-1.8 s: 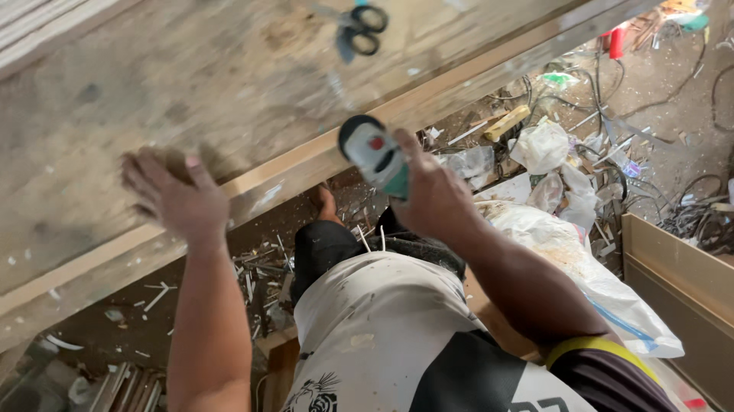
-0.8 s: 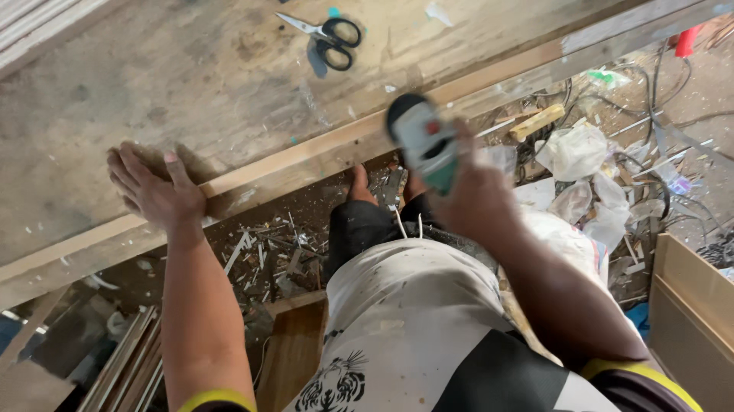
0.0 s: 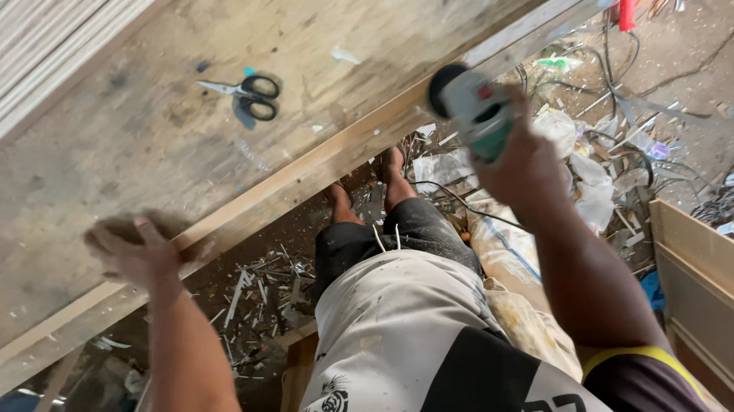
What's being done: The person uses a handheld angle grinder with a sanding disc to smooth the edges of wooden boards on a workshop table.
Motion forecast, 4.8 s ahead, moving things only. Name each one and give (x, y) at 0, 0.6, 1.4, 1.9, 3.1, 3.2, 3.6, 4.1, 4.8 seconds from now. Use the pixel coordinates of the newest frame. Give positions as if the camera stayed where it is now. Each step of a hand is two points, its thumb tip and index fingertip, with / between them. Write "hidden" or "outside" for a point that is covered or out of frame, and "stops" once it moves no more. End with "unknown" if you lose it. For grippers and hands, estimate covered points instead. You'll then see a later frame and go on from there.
green and grey angle grinder: (482, 124) (464, 126) (491, 118) (597, 71) (539, 96) (563, 84) (452, 123) (561, 66) (612, 57)
long narrow wooden strip: (304, 175) (315, 164) (338, 152) (341, 150) (343, 150) (342, 148) (362, 135) stops
left hand: (141, 217)/(97, 220) (217, 162)/(164, 166) (221, 166)/(166, 167) (212, 164)/(157, 167) (220, 168)/(163, 170) (220, 166)/(166, 167) (341, 117)/(301, 96) (339, 118)/(297, 94) (352, 142)/(336, 129)
right hand: (473, 158)/(502, 89) (453, 152)/(477, 88) (489, 161)/(505, 92) (569, 97)/(629, 29) (520, 130)/(557, 61) (539, 116)/(582, 48) (474, 154)/(473, 85) (536, 108)/(581, 32) (585, 98)/(630, 25)

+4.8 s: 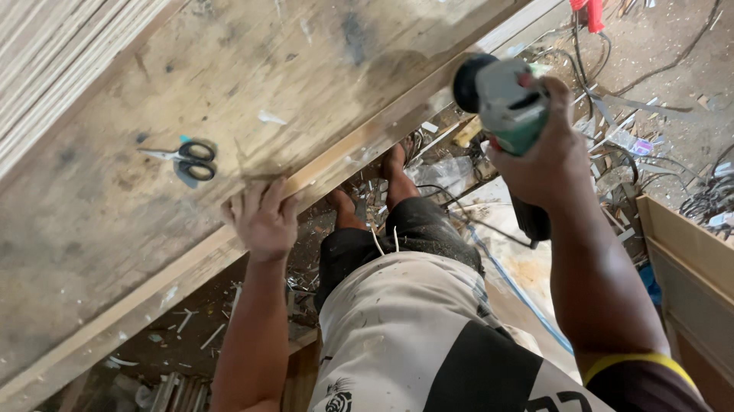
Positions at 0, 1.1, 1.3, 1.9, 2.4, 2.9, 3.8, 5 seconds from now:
green and grey angle grinder: (515, 117) (470, 133) (539, 98) (480, 122) (368, 181) (552, 96) (448, 155) (570, 103)
long narrow wooden strip: (310, 180) (320, 176) (326, 174) (303, 188) (298, 189) (316, 181) (327, 171) (369, 150)
left hand: (296, 190)/(282, 177) (227, 179)/(175, 186) (231, 178)/(177, 186) (220, 180)/(172, 183) (233, 182)/(178, 183) (229, 173)/(173, 183) (228, 177)/(180, 182) (350, 173)/(330, 153)
right hand: (496, 154)/(527, 89) (463, 173)/(479, 101) (522, 139)/(557, 68) (473, 145)/(499, 90) (388, 216)/(379, 152) (519, 123)/(570, 52) (426, 184)/(454, 119) (551, 143)/(594, 70)

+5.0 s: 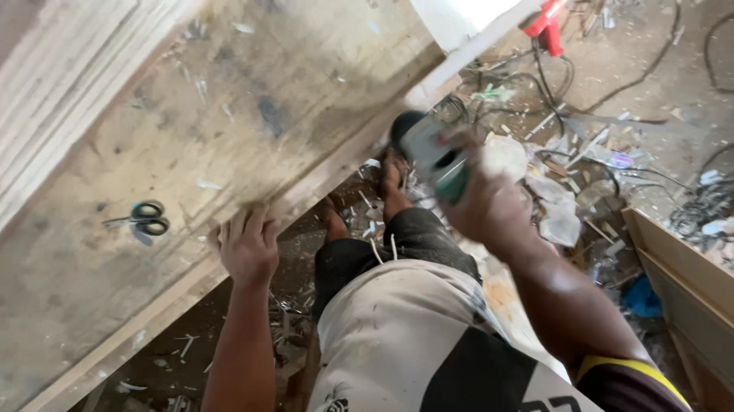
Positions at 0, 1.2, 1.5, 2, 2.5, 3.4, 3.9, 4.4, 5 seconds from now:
green and grey angle grinder: (439, 162) (604, 30) (564, 55) (408, 149) (592, 34) (509, 89) (422, 135) (559, 53) (509, 78)
long narrow wooden strip: (300, 197) (345, 155) (334, 161) (336, 158) (342, 154) (336, 161) (336, 159) (339, 158) (343, 160)
left hand: (281, 221)/(265, 203) (297, 130)/(245, 128) (292, 132)/(242, 129) (297, 133)/(246, 126) (303, 128)/(248, 129) stops
right hand: (429, 197)/(454, 134) (575, 68)/outside (541, 85)/(590, 14) (424, 175)/(429, 119) (558, 80)/(604, 10) (494, 132)/(516, 63) (440, 171)/(438, 100) (535, 88)/(580, 22) (500, 131)/(519, 55)

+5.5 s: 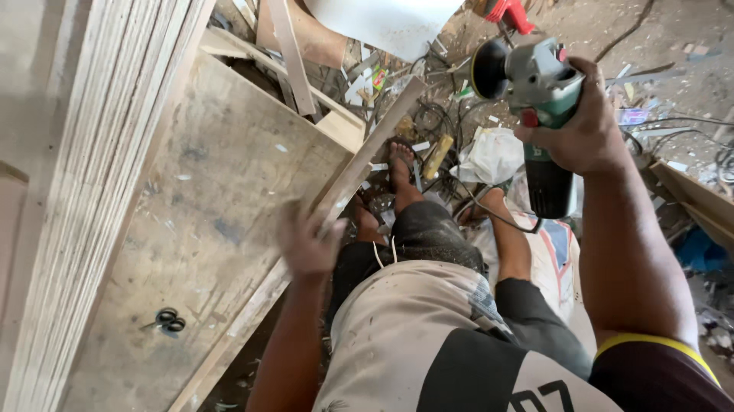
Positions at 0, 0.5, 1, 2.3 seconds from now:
green and grey angle grinder: (545, 114) (537, 115) (514, 94) (494, 89)
left hand: (315, 223)/(315, 223) (344, 202)/(336, 189) (348, 202)/(333, 186) (345, 204)/(328, 186)
right hand: (524, 129)/(565, 60) (529, 134)/(509, 82) (512, 112)/(482, 59) (499, 113)/(469, 59)

